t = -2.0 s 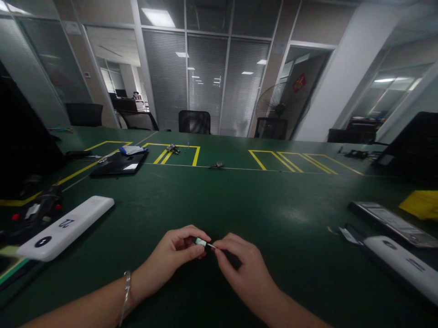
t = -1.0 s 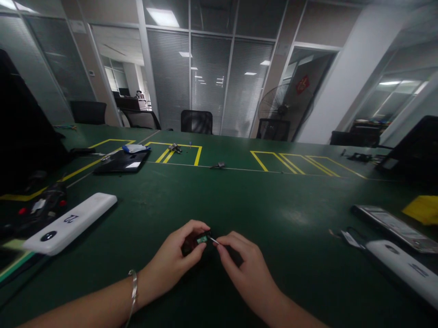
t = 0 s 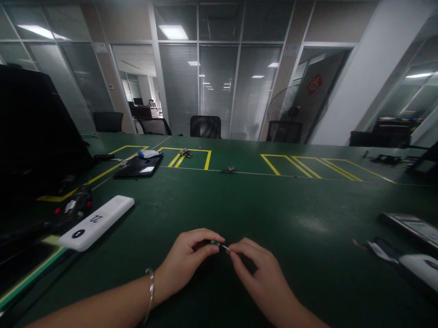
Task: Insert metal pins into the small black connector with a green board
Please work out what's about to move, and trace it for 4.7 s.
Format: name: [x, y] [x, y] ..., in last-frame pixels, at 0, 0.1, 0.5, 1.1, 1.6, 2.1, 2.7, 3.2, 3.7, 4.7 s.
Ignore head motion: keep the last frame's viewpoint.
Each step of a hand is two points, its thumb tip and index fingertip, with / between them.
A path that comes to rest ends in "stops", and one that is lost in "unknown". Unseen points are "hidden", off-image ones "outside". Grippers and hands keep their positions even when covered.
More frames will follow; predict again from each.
small black connector with green board: [216, 244] [216, 244] [216, 243] [216, 246] [217, 245] [215, 239] [220, 269] [216, 266] [215, 265] [224, 260]
left hand: [218, 247]/[227, 242] [219, 248]/[227, 243] [219, 248]/[226, 242] [220, 249]/[227, 246] [221, 251]/[228, 245] [218, 243]/[220, 238] [224, 264]/[230, 271] [233, 299]/[221, 257] [225, 283]/[224, 261] [232, 282]/[225, 256]
right hand: [232, 254]/[224, 257] [232, 254]/[224, 256] [232, 253]/[224, 257] [233, 255]/[224, 259] [232, 253]/[222, 255] [234, 251]/[225, 254] [235, 248]/[228, 253] [237, 266]/[230, 256] [232, 271]/[227, 263] [230, 268]/[233, 268]

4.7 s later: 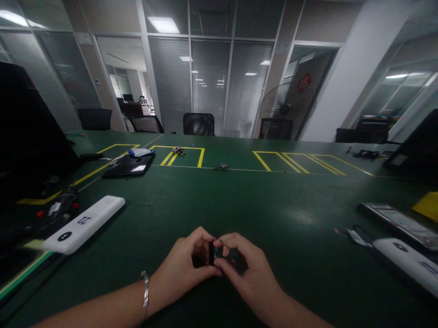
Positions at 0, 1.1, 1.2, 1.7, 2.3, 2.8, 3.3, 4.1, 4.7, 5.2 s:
small black connector with green board: [215, 253] [214, 251] [213, 251] [208, 238] [213, 243] [212, 242] [209, 242] [206, 238] [208, 232] [210, 238]
left hand: [223, 273]/[216, 249] [219, 255]/[217, 244] [218, 257]/[218, 244] [211, 241]/[215, 232] [213, 245]/[220, 241] [212, 241]/[218, 236] [213, 249]/[220, 240] [212, 243]/[216, 240] [212, 240]/[214, 228] [210, 242]/[219, 235]
right hand: [221, 260]/[224, 260] [217, 262]/[218, 264] [218, 262]/[220, 264] [225, 246]/[221, 245] [224, 242]/[224, 257] [225, 246]/[221, 254] [224, 247]/[219, 254] [222, 249]/[218, 257] [222, 247]/[217, 251] [225, 241]/[222, 253]

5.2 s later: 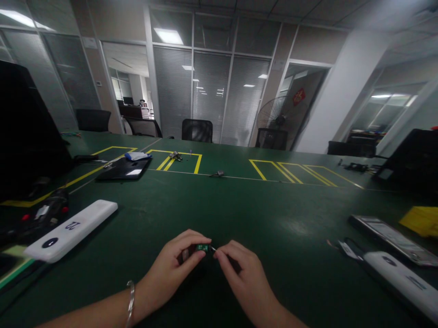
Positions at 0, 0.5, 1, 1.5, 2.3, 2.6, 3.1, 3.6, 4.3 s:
small black connector with green board: [203, 248] [202, 253] [203, 259] [200, 249] [203, 258] [205, 257] [208, 252] [208, 255] hidden
thin metal pin: [214, 249] [211, 255] [210, 259] [213, 249] [215, 254] [214, 256] [214, 257] [215, 250] [213, 248]
left hand: [204, 252]/[213, 245] [206, 259]/[212, 252] [208, 265]/[215, 257] [205, 256]/[205, 246] [209, 269]/[213, 256] [209, 266]/[212, 256] [206, 256]/[211, 239] [203, 254]/[216, 253] [196, 255]/[204, 261]
right hand: [219, 252]/[215, 264] [216, 257]/[213, 269] [214, 261]/[212, 276] [219, 253]/[215, 268] [214, 263]/[211, 262] [215, 263]/[213, 264] [214, 267]/[212, 268] [216, 260]/[214, 262] [219, 261]/[213, 255]

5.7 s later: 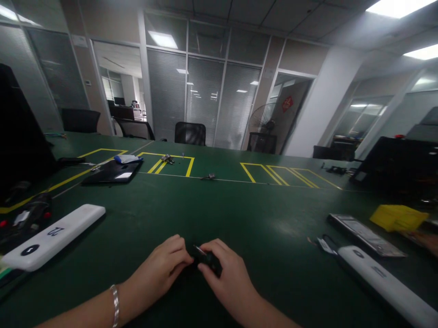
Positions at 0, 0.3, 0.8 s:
thin metal pin: [200, 250] [201, 254] [203, 261]
left hand: [185, 260]/[194, 268] [190, 265]/[200, 265] [199, 260]/[205, 258]

